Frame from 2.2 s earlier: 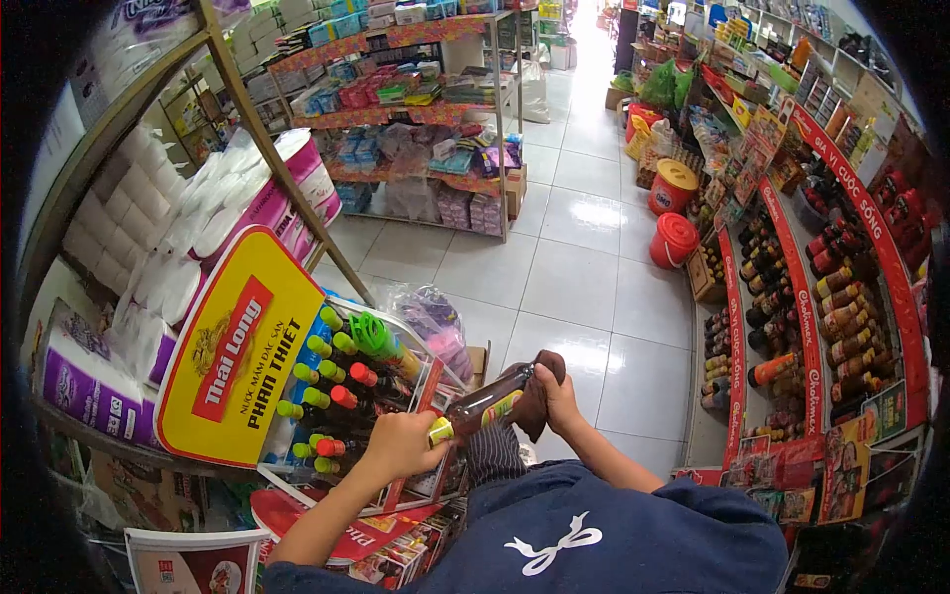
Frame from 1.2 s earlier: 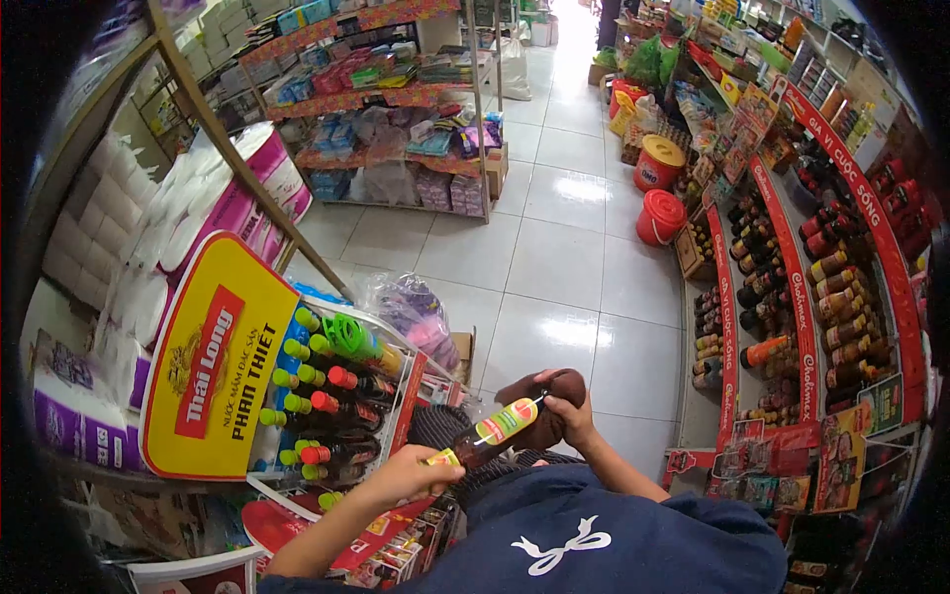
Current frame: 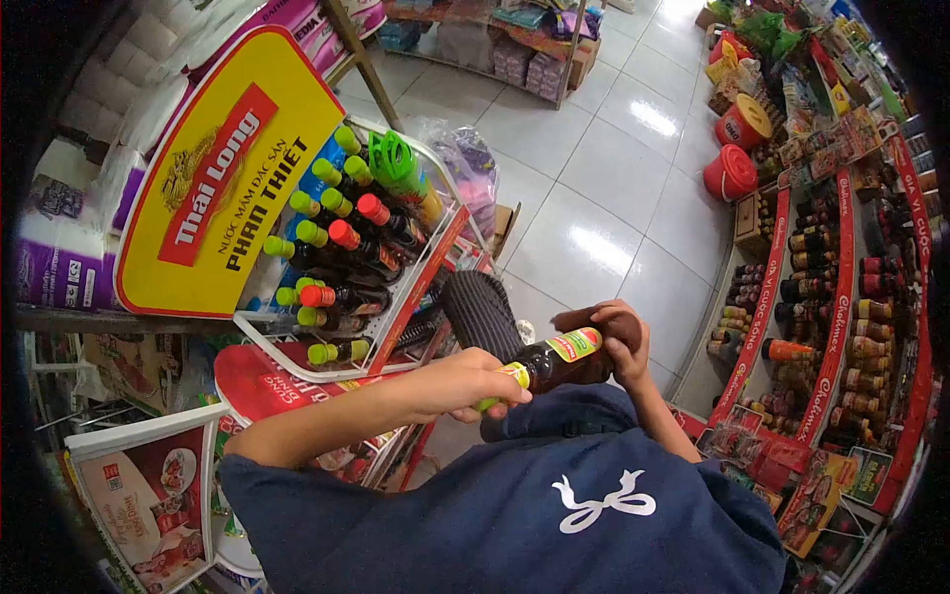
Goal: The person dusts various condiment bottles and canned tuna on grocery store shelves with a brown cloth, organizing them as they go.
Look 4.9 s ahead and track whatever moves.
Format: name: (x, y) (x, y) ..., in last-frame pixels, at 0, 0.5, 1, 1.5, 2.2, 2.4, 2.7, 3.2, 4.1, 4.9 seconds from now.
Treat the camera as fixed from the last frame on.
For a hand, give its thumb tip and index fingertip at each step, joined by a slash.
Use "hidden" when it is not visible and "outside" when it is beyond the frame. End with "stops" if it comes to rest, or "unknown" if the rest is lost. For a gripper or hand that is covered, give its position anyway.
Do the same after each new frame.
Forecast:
brown cloth: (606, 336) (534, 338) (545, 353) (527, 332) (560, 315) (566, 308) (559, 320) (482, 380) (567, 347) (529, 335)
small green-capped sauce bottle: (549, 362) (525, 333) (522, 350) (527, 286) (530, 305) (525, 298) (525, 326) (516, 283) (484, 303) (355, 323)
left hand: (527, 395)/(513, 406) (505, 355)/(501, 373) (501, 354)/(483, 371) (502, 359)/(483, 364) (488, 333)/(498, 352) (484, 335)/(486, 350) (489, 370)/(461, 378) (474, 351)/(448, 340) (445, 316)/(432, 312) (349, 316)/(342, 309)
right hand: (603, 337)/(595, 318) (515, 348)/(516, 308) (556, 294)/(536, 296) (554, 277)/(515, 287) (557, 286)/(547, 279) (561, 287)/(555, 266) (555, 288)/(549, 283) (481, 308)/(481, 290) (540, 306)/(526, 307) (529, 291)/(516, 303)

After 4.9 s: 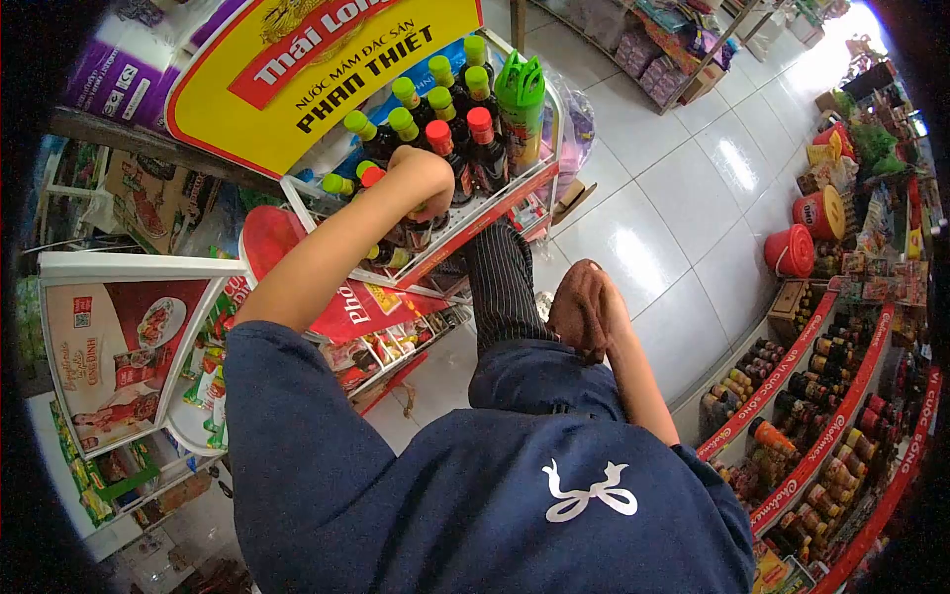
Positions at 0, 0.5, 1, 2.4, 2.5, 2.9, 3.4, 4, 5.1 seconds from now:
brown cloth: (579, 309) (604, 327) (610, 330) (638, 322) (638, 322) (627, 321) (633, 323) (625, 324) (646, 348)
left hand: (414, 217)/(407, 208) (406, 250)/(400, 229) (388, 188)/(378, 180) (371, 153)/(353, 146) (351, 177)/(340, 170) (341, 221)/(347, 224) (328, 171)/(325, 178) (320, 185)/(319, 187) (319, 211)/(320, 205)
right hand: (597, 267)/(579, 273) (628, 291)/(608, 292) (637, 296)/(617, 294) (669, 302)/(650, 288) (666, 301)/(647, 288) (656, 297)/(635, 288) (660, 301)/(638, 292) (651, 300)/(630, 291) (673, 336)/(657, 321)

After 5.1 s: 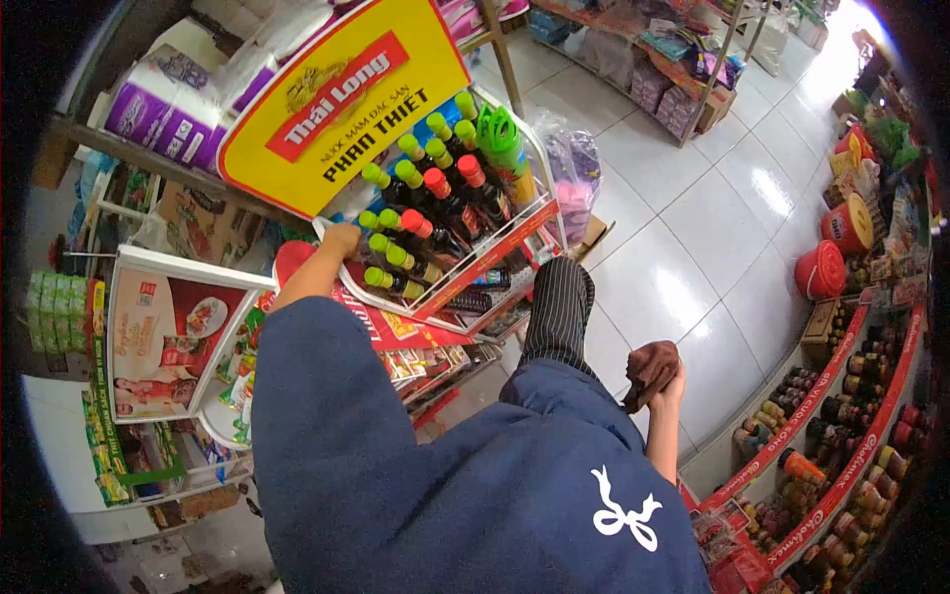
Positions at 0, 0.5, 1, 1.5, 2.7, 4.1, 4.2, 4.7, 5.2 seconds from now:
brown cloth: (650, 373) (646, 387) (638, 380) (627, 374) (603, 360) (436, 368) (436, 366) (495, 368) (574, 342)
green-capped sauce bottle with colorful label: (408, 232) (408, 232) (408, 232) (408, 232) (402, 245) (420, 324) (412, 326) (426, 311) (513, 298)
clear plastic wrap: (353, 245) (359, 156) outside (257, 42) (234, 73) stops
left hand: (348, 247)/(350, 243) (312, 124)/(310, 122) (210, 41)/(206, 47) (241, 73)/(233, 74) (383, 207)/(383, 202) (400, 294)/(399, 288) (389, 298)/(390, 293) (362, 218)/(375, 235) (436, 286)/(441, 287)
right hand: (678, 359)/(661, 346) (674, 375)/(659, 365) (667, 368)/(649, 356) (656, 359)/(635, 348) (625, 353)/(632, 337) (448, 360)/(446, 317) (432, 358)/(436, 313) (483, 330)/(472, 327) (519, 325)/(580, 296)

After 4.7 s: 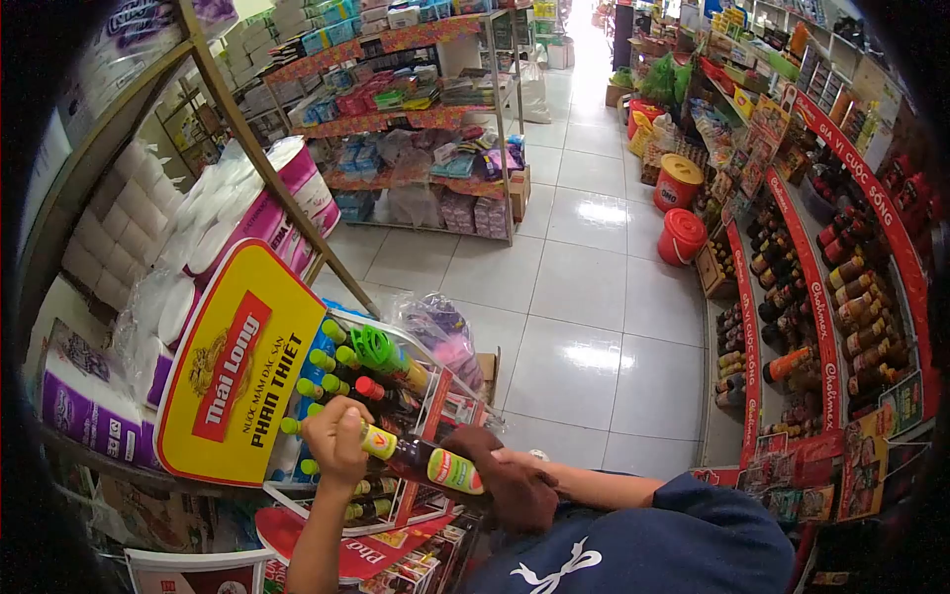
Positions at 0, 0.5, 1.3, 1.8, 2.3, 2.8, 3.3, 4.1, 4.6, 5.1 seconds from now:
brown cloth: (505, 478) (548, 406) (560, 410) (536, 374) (463, 450) (478, 521) (466, 479) (474, 453) (433, 447) (424, 524)
green-capped sauce bottle with colorful label: (430, 463) (483, 417) (468, 421) (478, 441) (491, 431) (480, 515) (484, 497) (463, 499) (395, 498) (385, 545)
left hand: (353, 409)/(364, 421) (433, 433)/(433, 436) (400, 406)/(408, 414) (418, 433)/(424, 437) (419, 444)/(430, 445) (480, 505)/(464, 477) (418, 452)/(421, 438) (479, 522)/(464, 513) (377, 514)/(365, 513) (384, 536)/(377, 526)
right hand: (477, 457)/(464, 465) (505, 424)/(529, 376) (543, 379)/(527, 376) (559, 381)/(540, 365) (486, 504)/(464, 447) (483, 535)/(455, 495) (474, 473)/(455, 480) (472, 438)/(454, 446) (437, 449)/(424, 445) (392, 540)/(368, 488)

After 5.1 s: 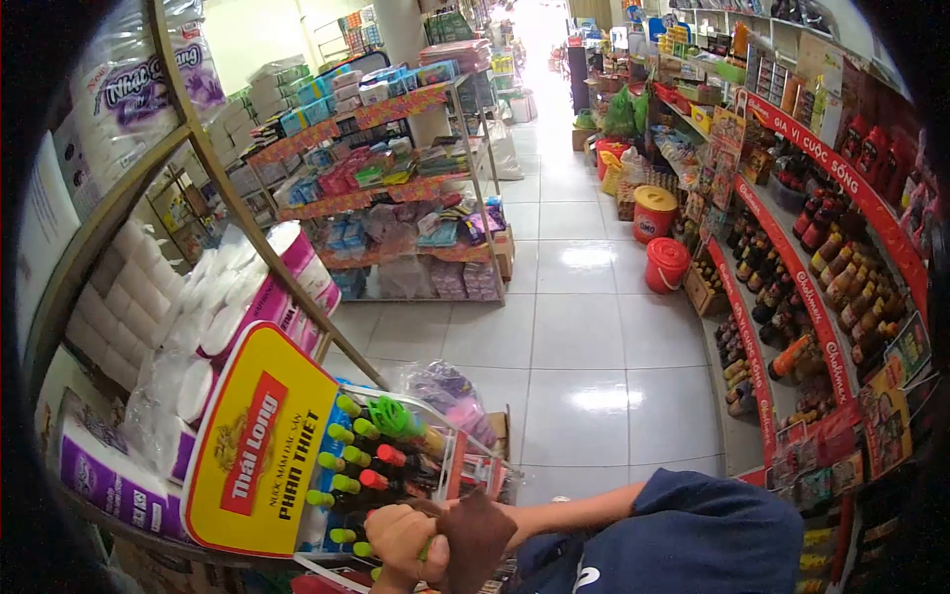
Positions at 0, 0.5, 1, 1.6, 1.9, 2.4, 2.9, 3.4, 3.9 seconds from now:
brown cloth: (473, 536) (513, 538) (531, 521) (574, 411) (568, 429) (511, 538) (506, 497) (511, 501) (533, 484)
green-capped sauce bottle with colorful label: (442, 552) (480, 527) (493, 503) (508, 448) (507, 457) (372, 504) (316, 513) (343, 532) (377, 550)
left hand: (443, 537)/(434, 534) (466, 527)/(465, 527) (443, 508)/(446, 512) (474, 489)/(459, 493) (479, 492)/(469, 509) (359, 491)/(338, 501) (271, 498)/(269, 518) (337, 512)/(324, 519) (351, 516)/(346, 521)
right hand: (446, 554)/(416, 512) (491, 554)/(470, 538) (504, 536)/(499, 519) (554, 428)/(556, 414) (556, 429)/(559, 418) (532, 511)/(510, 509) (532, 503)/(514, 491) (531, 508)/(516, 495) (547, 493)/(538, 480)

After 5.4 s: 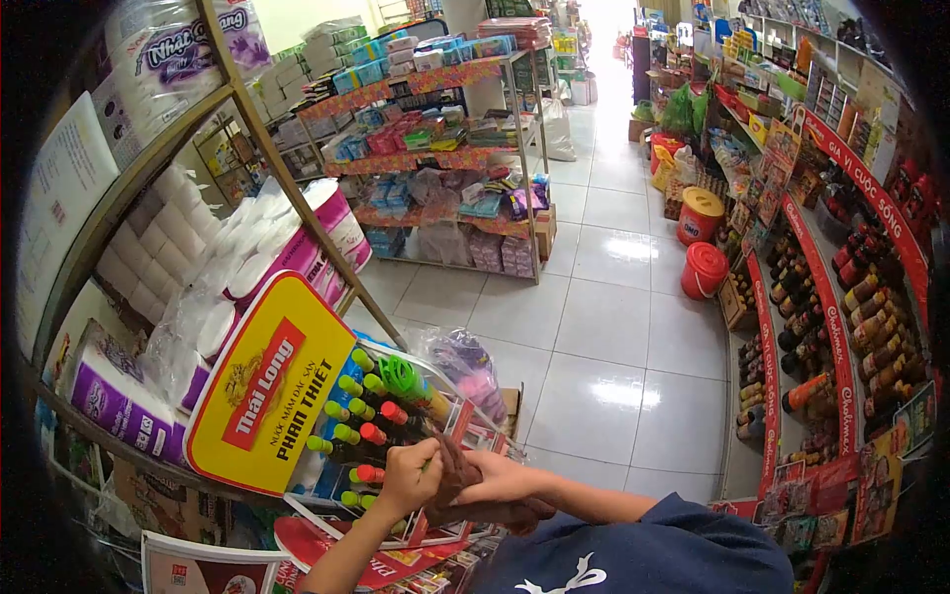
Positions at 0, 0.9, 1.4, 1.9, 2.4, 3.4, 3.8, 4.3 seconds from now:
brown cloth: (472, 490) (476, 496) (417, 465) (466, 486) (510, 462) (493, 524) (522, 519) (540, 456)
tall sauce bottle with yellow neck: (468, 490) (497, 512) (436, 464) (440, 472) (442, 453) (466, 502) (467, 486) (453, 454)
left hand: (442, 453)/(435, 461) (430, 471)/(426, 475) (389, 437)/(385, 445) (384, 428)/(393, 444) (384, 421)/(386, 435) (459, 469)/(444, 470) (407, 436)/(404, 447) (376, 420)/(382, 433)
right hand: (454, 500)/(437, 467) (462, 491)/(443, 502) (413, 484)/(408, 447) (467, 501)/(440, 480) (504, 450)/(483, 451) (483, 497)/(476, 517) (497, 493)/(485, 513) (524, 448)/(500, 449)

